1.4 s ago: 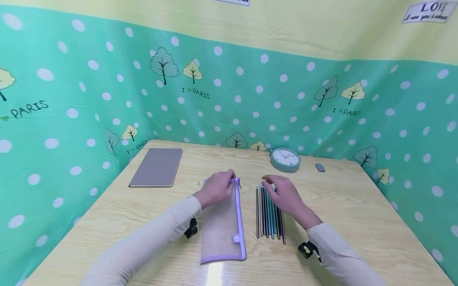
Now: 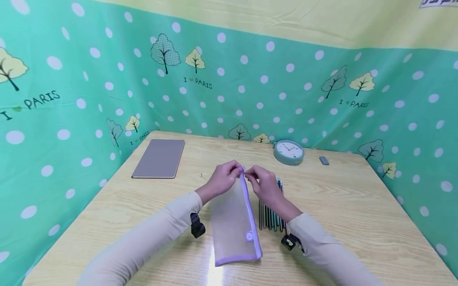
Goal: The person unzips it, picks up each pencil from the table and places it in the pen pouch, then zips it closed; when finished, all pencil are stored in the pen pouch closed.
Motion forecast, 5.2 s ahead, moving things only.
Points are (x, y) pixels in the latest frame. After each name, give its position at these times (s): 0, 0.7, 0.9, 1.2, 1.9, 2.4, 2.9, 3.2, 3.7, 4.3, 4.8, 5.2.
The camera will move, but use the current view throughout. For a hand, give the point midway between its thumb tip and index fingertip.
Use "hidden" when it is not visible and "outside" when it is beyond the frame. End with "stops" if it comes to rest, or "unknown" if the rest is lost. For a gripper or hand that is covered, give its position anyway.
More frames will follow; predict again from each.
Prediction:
purple mesh zip pen pouch: (235, 220) (234, 210) (233, 211) (233, 210) (222, 203) (226, 194) (230, 192) (225, 191) (217, 190) (226, 193) (229, 191) (230, 192)
dark red pencil: (282, 191) (282, 191) (282, 191) (282, 191) (282, 191) (282, 191) (282, 191) (282, 191) (282, 191) (271, 197) (255, 160) (223, 146)
left hand: (239, 170) (228, 164) (228, 164) (226, 165) (207, 164) (210, 153) (220, 168) (215, 175) (210, 176) (216, 179) (222, 179) (222, 180)
right hand: (243, 177) (245, 191) (245, 194) (246, 197) (258, 217) (254, 212) (235, 213) (227, 210) (280, 188) (281, 189) (280, 151) (250, 143)

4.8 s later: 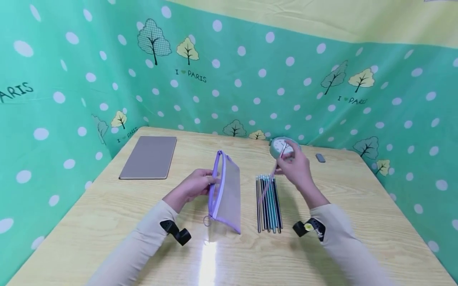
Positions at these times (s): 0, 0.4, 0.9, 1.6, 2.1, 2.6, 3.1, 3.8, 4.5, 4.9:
dark red pencil: (273, 174) (249, 170) (277, 184) (239, 177) hidden hidden hidden hidden hidden hidden
navy blue pencil: (278, 203) (278, 203) (278, 203) (278, 203) (278, 203) (278, 203) (282, 207) (282, 162) (261, 183) (265, 177)
left hand: (218, 180) (219, 182) (215, 177) (216, 177) (213, 176) (214, 178) (214, 177) (214, 177) (215, 176) (211, 173)
right hand: (280, 151) (251, 144) (240, 157) (233, 165) (270, 174) (276, 180) (276, 180) (294, 137) (255, 147) (248, 150)

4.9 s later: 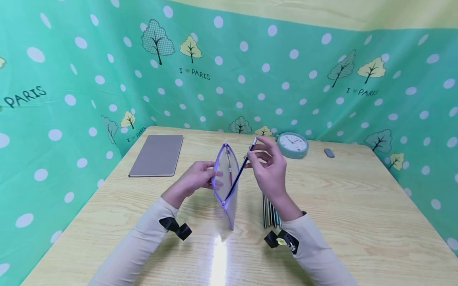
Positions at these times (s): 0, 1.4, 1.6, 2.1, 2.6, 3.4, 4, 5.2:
black pencil: (281, 201) (281, 201) (281, 201) (281, 201) (281, 201) (287, 188) (260, 161) (243, 171)
right hand: (250, 146) (234, 158) (235, 158) (258, 157) (282, 178) (280, 162) (280, 137) (243, 158)

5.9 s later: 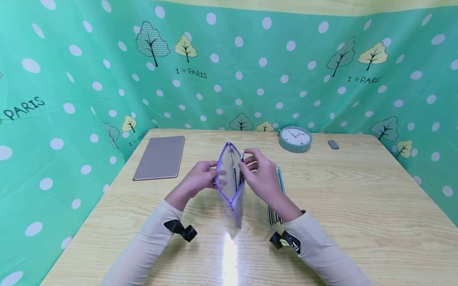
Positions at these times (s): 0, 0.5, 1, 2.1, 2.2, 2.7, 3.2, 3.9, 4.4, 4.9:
teal pencil: (283, 196) (283, 196) (283, 196) (288, 184) (285, 174) (268, 149) (248, 159) (242, 166) (240, 167) (238, 168)
right hand: (238, 158) (247, 157) (279, 168) (283, 159) (285, 151) (286, 129) (265, 137) (243, 151) (240, 157) (237, 159)

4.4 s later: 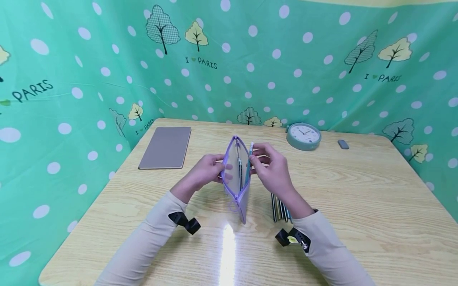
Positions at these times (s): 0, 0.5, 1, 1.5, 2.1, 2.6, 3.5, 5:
teal pencil: (249, 164) (246, 165) (240, 175) hidden hidden hidden hidden hidden
turquoise blue pencil: (286, 195) (286, 195) (286, 195) (286, 195) (286, 195) (288, 195) (276, 157) (252, 165)
right hand: (248, 153) (245, 155) (245, 156) (260, 151) (281, 172) (281, 173) (291, 130) (256, 145)

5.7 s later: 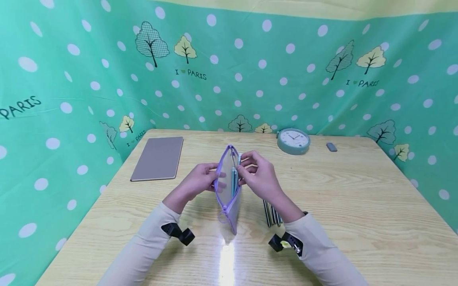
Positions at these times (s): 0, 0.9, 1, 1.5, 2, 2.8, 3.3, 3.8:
turquoise blue pencil: (238, 172) (233, 182) hidden hidden hidden hidden hidden hidden
grey-teal pencil: (275, 197) (275, 197) (275, 197) (275, 197) (279, 190) (254, 162) (241, 169) (241, 168)
right hand: (235, 165) (253, 157) (259, 160) (272, 178) (270, 169) (267, 142) (244, 149) (238, 157)

